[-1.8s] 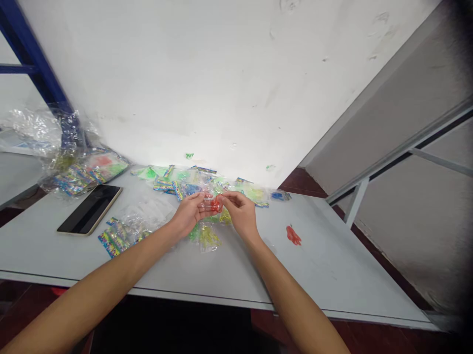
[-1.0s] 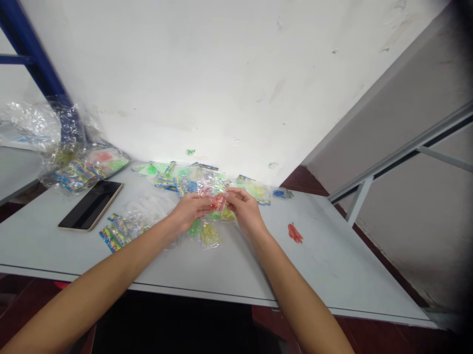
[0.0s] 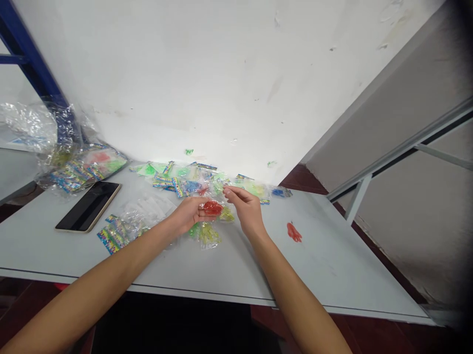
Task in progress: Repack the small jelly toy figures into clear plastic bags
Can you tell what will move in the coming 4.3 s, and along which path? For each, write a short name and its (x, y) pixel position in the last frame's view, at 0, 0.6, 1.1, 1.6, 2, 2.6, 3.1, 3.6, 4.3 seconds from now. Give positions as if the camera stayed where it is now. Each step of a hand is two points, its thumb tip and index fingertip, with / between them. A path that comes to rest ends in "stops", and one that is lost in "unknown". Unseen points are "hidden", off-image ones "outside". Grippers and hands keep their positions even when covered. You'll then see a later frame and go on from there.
small clear bag with red jelly toy: (211, 206) (207, 198) (211, 202) (210, 200) (212, 200) (205, 204) (204, 211) (199, 215) (201, 224)
left hand: (214, 196)/(216, 200) (208, 190)/(211, 193) (211, 191)/(215, 192) (209, 191)/(209, 194) (217, 200)/(215, 200) (204, 182)/(210, 189) (207, 191)/(208, 189) stops
right hand: (227, 190)/(224, 190) (208, 207)/(206, 206) (215, 197)/(213, 200) (220, 195)/(218, 199) (221, 195)/(218, 197) (213, 207)/(208, 201) (210, 207)/(208, 198) (208, 207)/(209, 198) (202, 223)/(210, 206)

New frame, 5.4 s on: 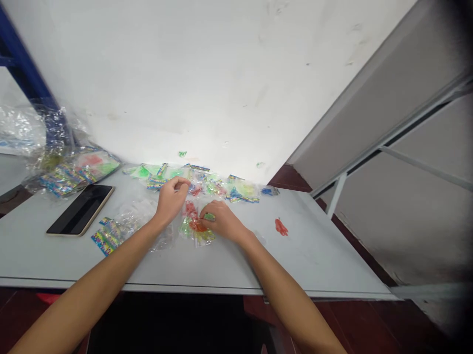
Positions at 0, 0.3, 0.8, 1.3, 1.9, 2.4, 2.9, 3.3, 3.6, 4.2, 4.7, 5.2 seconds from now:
small clear bag with red jelly toy: (197, 225) (220, 221) (224, 240) stops
red jelly toy figure: (281, 227) (281, 227) (281, 227) (284, 230) (285, 230) (287, 229) (226, 195) (221, 203) (219, 206) (218, 208) (221, 207) (221, 205)
small clear plastic bag: (261, 241) (261, 241) (261, 241) (261, 241) (244, 219) (230, 201) (202, 190) (203, 190) (209, 195) (210, 196) (210, 197) (209, 200)
left hand: (188, 187)/(193, 187) (190, 189)/(193, 189) (216, 220)/(222, 211) (254, 277)/(253, 275) unknown
right hand: (202, 221)/(202, 224) (225, 216)/(226, 213) (235, 238)/(230, 232) (290, 227)/(286, 229) (284, 226)/(284, 230) (288, 225)/(289, 227) (228, 187)/(227, 186) (220, 197)/(217, 184) (217, 199)/(216, 183) (218, 200)/(218, 192) (220, 199)/(214, 199) (219, 197)/(214, 199)

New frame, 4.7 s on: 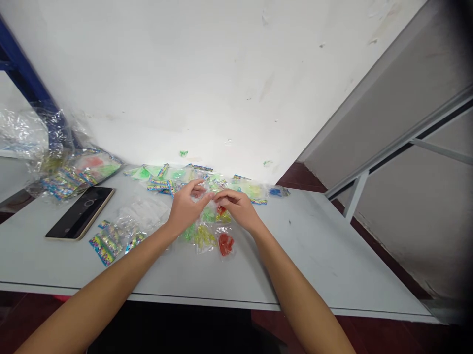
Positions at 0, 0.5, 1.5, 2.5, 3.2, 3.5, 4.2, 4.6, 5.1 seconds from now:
red jelly toy figure: (221, 209) (219, 207) (216, 209) (223, 196) (206, 202) (210, 203) (211, 199) (209, 197) (202, 203)
small clear plastic bag: (209, 199) (207, 201) (202, 198) (200, 190) (204, 195) (206, 197) (207, 196) (202, 195) (201, 200)
left hand: (213, 192)/(205, 180) (216, 199)/(204, 204) (199, 188)/(201, 187) (193, 184)/(197, 182) (201, 185)/(206, 184) (211, 195)/(209, 188) (204, 191)/(210, 191) (199, 187)/(206, 188) (201, 187)/(210, 191)
right hand: (220, 201)/(214, 201) (219, 198)/(214, 200) (217, 199)/(213, 196) (224, 191)/(224, 190) (213, 195)/(214, 195) (214, 195)/(216, 196) (217, 195)/(218, 194) (217, 194)/(219, 193) (209, 198)/(210, 198)

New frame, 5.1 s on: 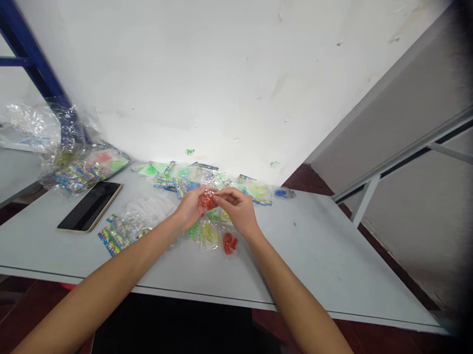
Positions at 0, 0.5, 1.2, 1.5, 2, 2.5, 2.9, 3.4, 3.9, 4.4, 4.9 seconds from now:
red jelly toy figure: (208, 201) (216, 201) (218, 201) (218, 198) (216, 197) (212, 200) (213, 201) (209, 196) (208, 197) (214, 202) (219, 196)
small clear plastic bag: (208, 198) (213, 198) (216, 198) (216, 197) (215, 195) (213, 198) (213, 199) (209, 195) (209, 196) (214, 200) (219, 195)
left hand: (207, 185)/(216, 189) (210, 186)/(218, 190) (221, 200)/(218, 188) (222, 200)/(217, 191) (217, 192)/(216, 192) (217, 193)/(216, 195) (216, 193)/(214, 196) (198, 176)/(213, 189) (210, 184)/(212, 188) (219, 189)/(217, 194) (219, 195)/(215, 195)
right hand: (216, 197)/(216, 196) (221, 194)/(222, 193) (222, 194)/(225, 190) (225, 193)/(228, 188) (224, 193)/(228, 188) (220, 194)/(221, 199) (223, 193)/(220, 195) (225, 196)/(218, 195) (224, 198)/(218, 193) (220, 194)/(219, 196) (226, 190)/(224, 194)

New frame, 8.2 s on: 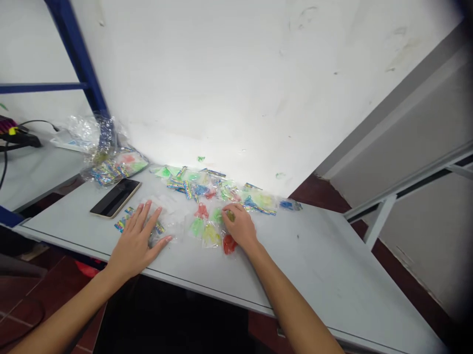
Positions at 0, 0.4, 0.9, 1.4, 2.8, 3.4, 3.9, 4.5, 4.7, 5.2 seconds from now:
clear bag with colorful printed header: hidden hidden (158, 225) (152, 223) (207, 189) (211, 189) (211, 194) (211, 200) (212, 201) (215, 201)
left hand: (166, 237)/(161, 210) (148, 228)/(144, 214) (149, 227)/(134, 211) (143, 221)/(138, 223) (205, 171)/(200, 171) (214, 185)/(212, 188) (210, 187)/(212, 194) (214, 192)/(212, 197) (213, 191)/(207, 201) (211, 185)/(208, 201)
right hand: (226, 211)/(222, 211) (230, 208)/(228, 204) (229, 208)/(227, 205) (232, 206)/(231, 202) (228, 190)/(228, 183) (224, 198)/(223, 196) (227, 200)/(225, 198) (220, 204)/(217, 202) (222, 200)/(217, 203) (220, 203)/(214, 203)

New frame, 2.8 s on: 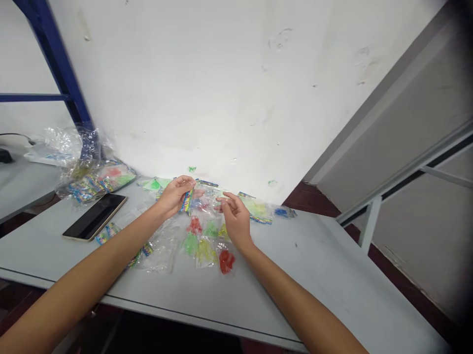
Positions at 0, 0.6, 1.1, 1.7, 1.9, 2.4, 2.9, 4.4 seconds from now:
clear bag with colorful printed header: (201, 202) (205, 201) (205, 207) (205, 213) (206, 214) (209, 214) (208, 217) (207, 221)
left hand: (199, 182)/(194, 182) (209, 197)/(207, 200) (204, 199)/(206, 206) (208, 205)/(207, 210) (207, 203)/(202, 214) (205, 197)/(203, 214) (205, 198)/(206, 213) (202, 200)/(195, 214)
right hand: (223, 201)/(223, 194) (219, 211)/(218, 208) (223, 212)/(220, 210) (215, 218)/(212, 214) (217, 212)/(212, 216) (215, 216)/(209, 216) (213, 220)/(209, 209) (214, 220)/(208, 219)

